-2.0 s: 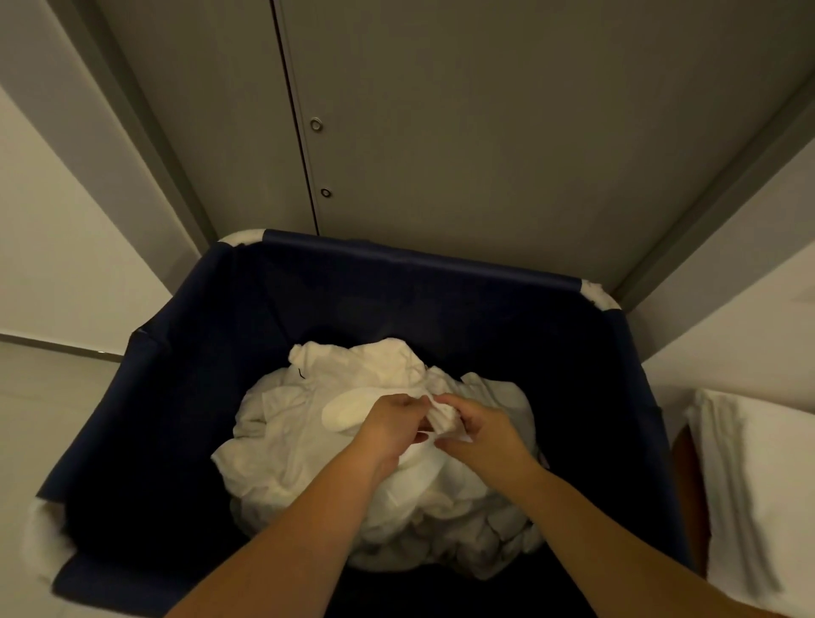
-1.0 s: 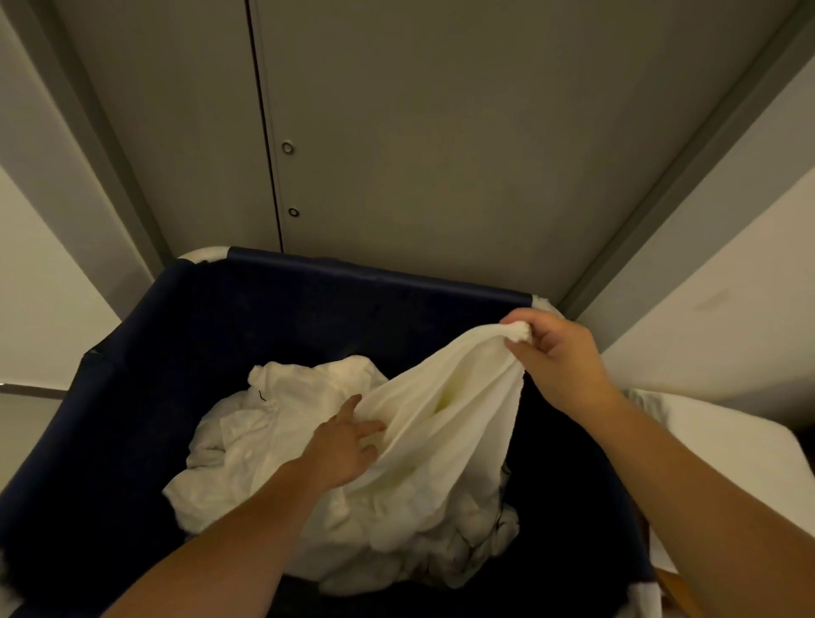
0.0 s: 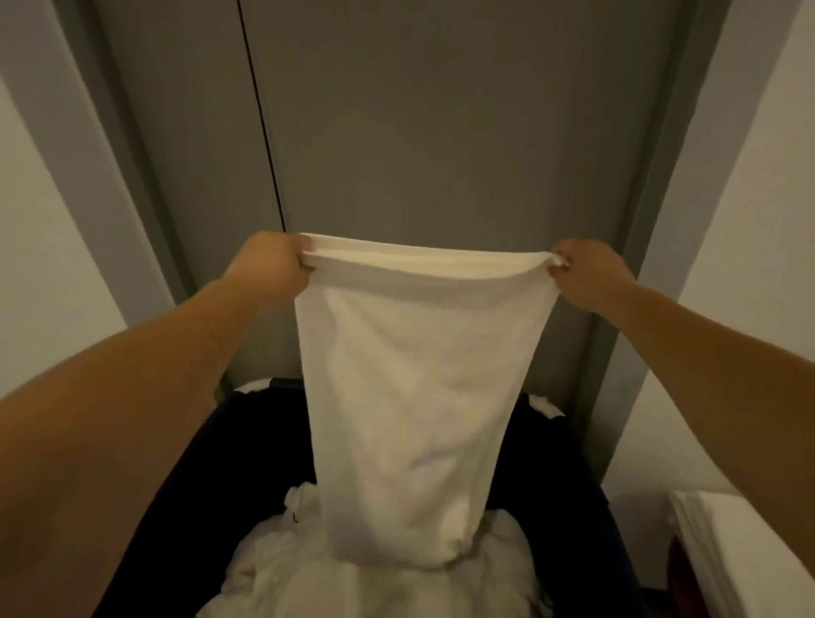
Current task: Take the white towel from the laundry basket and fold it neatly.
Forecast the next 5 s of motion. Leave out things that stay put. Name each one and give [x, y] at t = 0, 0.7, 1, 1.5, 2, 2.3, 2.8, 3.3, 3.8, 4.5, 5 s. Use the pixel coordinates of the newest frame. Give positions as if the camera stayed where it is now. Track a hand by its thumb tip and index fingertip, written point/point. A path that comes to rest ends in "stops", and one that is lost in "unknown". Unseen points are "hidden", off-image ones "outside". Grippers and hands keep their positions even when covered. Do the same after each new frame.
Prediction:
white towel: [414, 395] [510, 356] [610, 379] outside hidden hidden outside outside outside outside outside
left hand: [306, 264]/[310, 261] [361, 150]/[342, 140] [428, 40]/[432, 46] outside unknown
right hand: [557, 260]/[550, 263] [654, 132]/[654, 114] outside unknown

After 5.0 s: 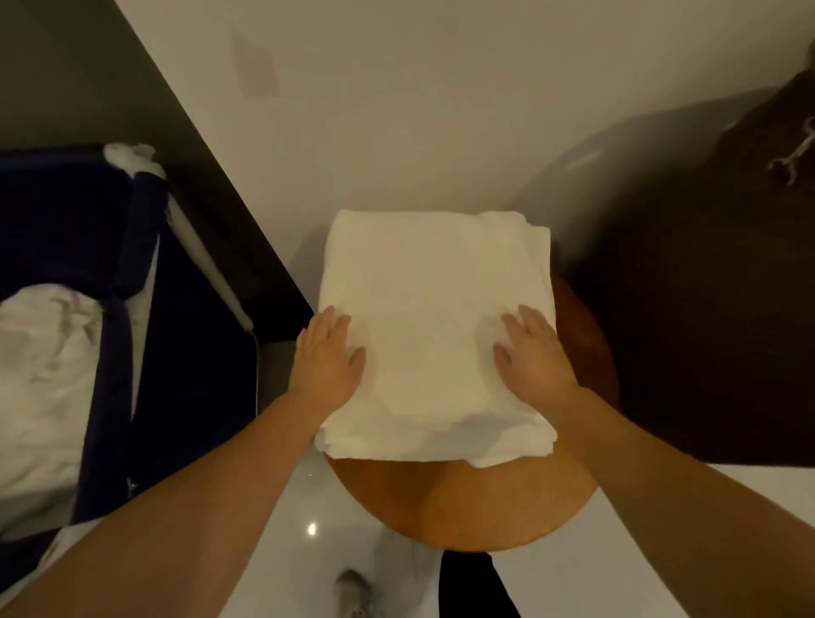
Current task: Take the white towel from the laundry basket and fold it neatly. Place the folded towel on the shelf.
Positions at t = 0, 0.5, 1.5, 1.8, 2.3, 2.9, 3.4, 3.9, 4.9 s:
white towel: [436, 319] [438, 313] [440, 321] [437, 324] [437, 326] [462, 349] outside outside [488, 476]
stack of folded white towels: [436, 436] [436, 436] [436, 436] [441, 345] [441, 341] [472, 368] hidden hidden [493, 507]
left hand: [361, 344]/[343, 313] [409, 310]/[388, 282] [393, 322]/[358, 289] [364, 321]/[342, 340] [375, 318]/[360, 337] [384, 369]/[370, 351] outside unknown
right hand: [497, 343]/[506, 313] [446, 314]/[460, 277] [471, 323]/[498, 288] [502, 317]/[530, 323] [497, 319]/[498, 327] [536, 348]/[540, 330] outside outside [573, 485]/[579, 447]

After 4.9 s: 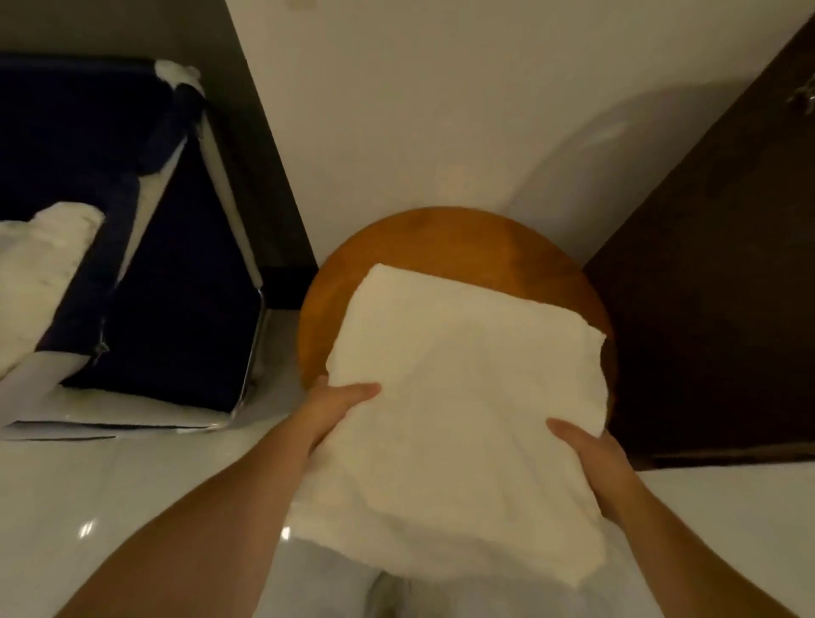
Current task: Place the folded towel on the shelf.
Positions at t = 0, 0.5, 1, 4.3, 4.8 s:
white towel: [461, 408] [466, 384] [465, 377] outside outside
stack of folded white towels: [458, 427] [459, 396] [462, 393] outside outside
left hand: [387, 383]/[355, 375] [392, 330]/[365, 337] [395, 332]/[390, 352] outside outside
right hand: [548, 421]/[563, 404] [567, 359]/[557, 371] [566, 363]/[554, 368] unknown

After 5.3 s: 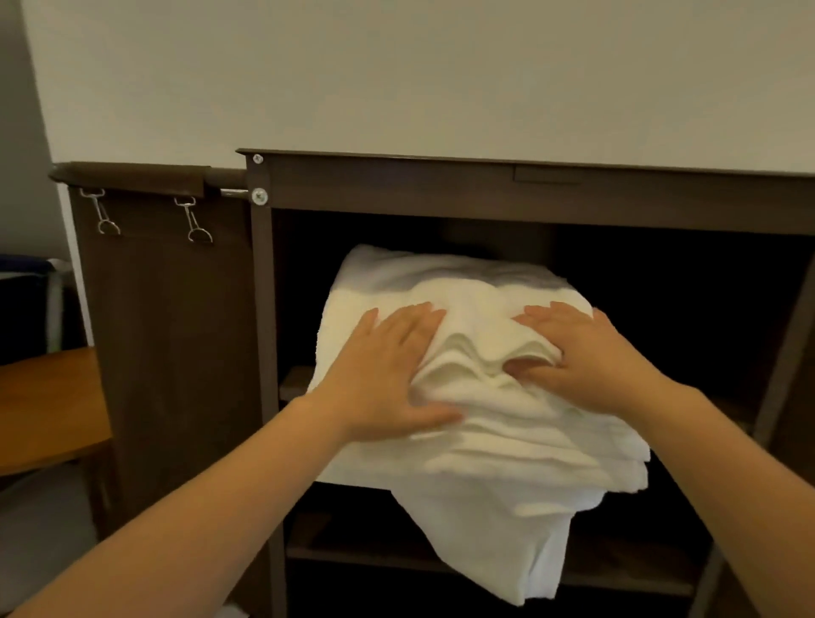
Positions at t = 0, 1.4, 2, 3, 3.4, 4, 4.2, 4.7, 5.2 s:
stack of folded white towels: [481, 389] [437, 338] [425, 333] [423, 321] [423, 319] [428, 319] [424, 319] [427, 311] [383, 220]
left hand: [461, 400]/[438, 304] [410, 373]/[423, 303] [412, 424]/[427, 358] [429, 370]/[427, 346] [412, 401]/[424, 371] [426, 378]/[426, 383] [417, 376]/[420, 384] [408, 350]/[401, 362] outside/[229, 28]
right hand: [499, 363]/[507, 310] [463, 390]/[448, 318] [477, 423]/[459, 392] [471, 373]/[460, 354] [481, 396]/[459, 355] [503, 384]/[486, 380] [490, 385]/[477, 378] [493, 363]/[481, 359] outside/[348, 43]

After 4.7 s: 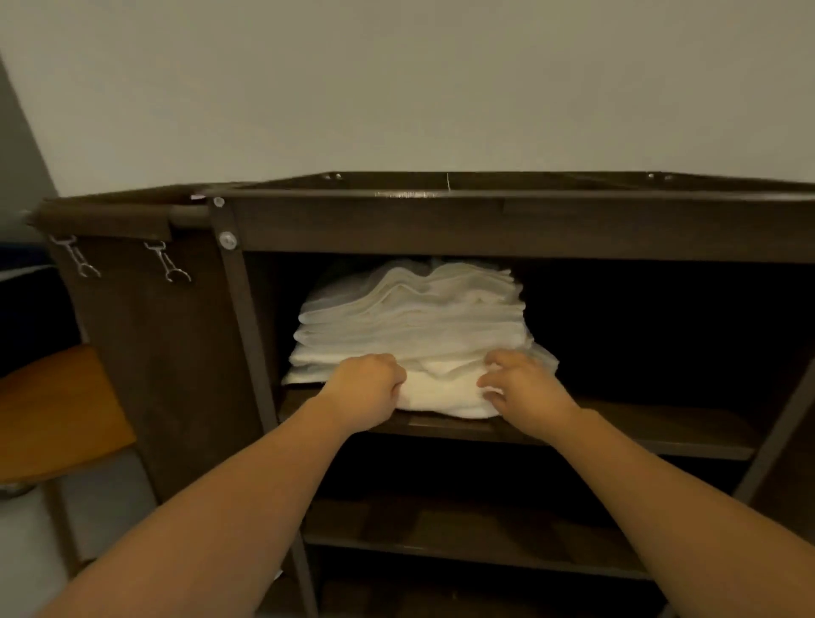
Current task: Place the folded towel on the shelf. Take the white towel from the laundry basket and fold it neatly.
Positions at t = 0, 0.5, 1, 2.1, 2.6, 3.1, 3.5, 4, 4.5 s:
stack of folded white towels: [418, 335] [353, 281] [353, 281] hidden hidden hidden hidden hidden hidden
left hand: [398, 382]/[392, 391] [107, 99]/[132, 126] unknown
right hand: [485, 390]/[474, 382] [272, 64]/[279, 117] outside outside outside outside outside outside outside

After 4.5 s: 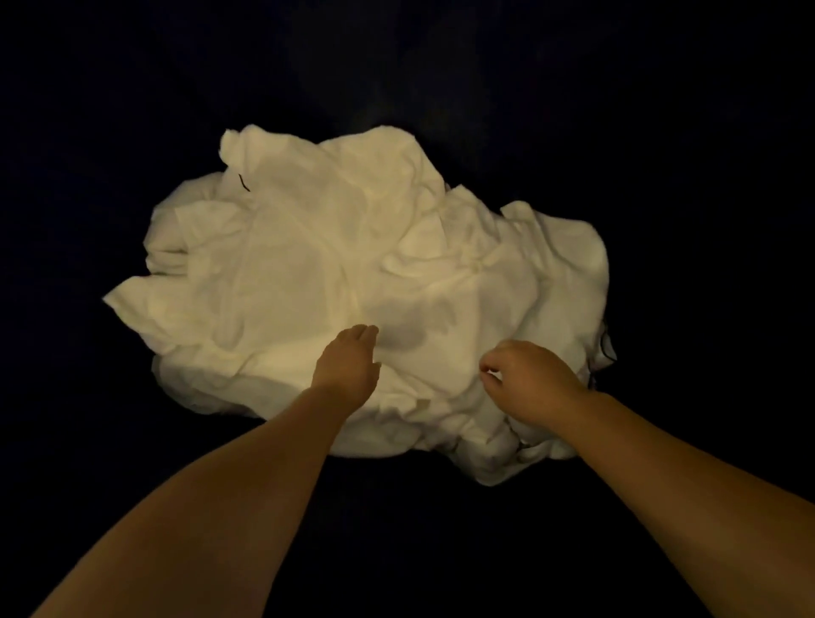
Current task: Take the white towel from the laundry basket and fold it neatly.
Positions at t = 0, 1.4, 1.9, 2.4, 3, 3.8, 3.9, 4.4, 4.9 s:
white towel: [369, 331] [582, 294] [713, 50] hidden hidden hidden hidden hidden hidden

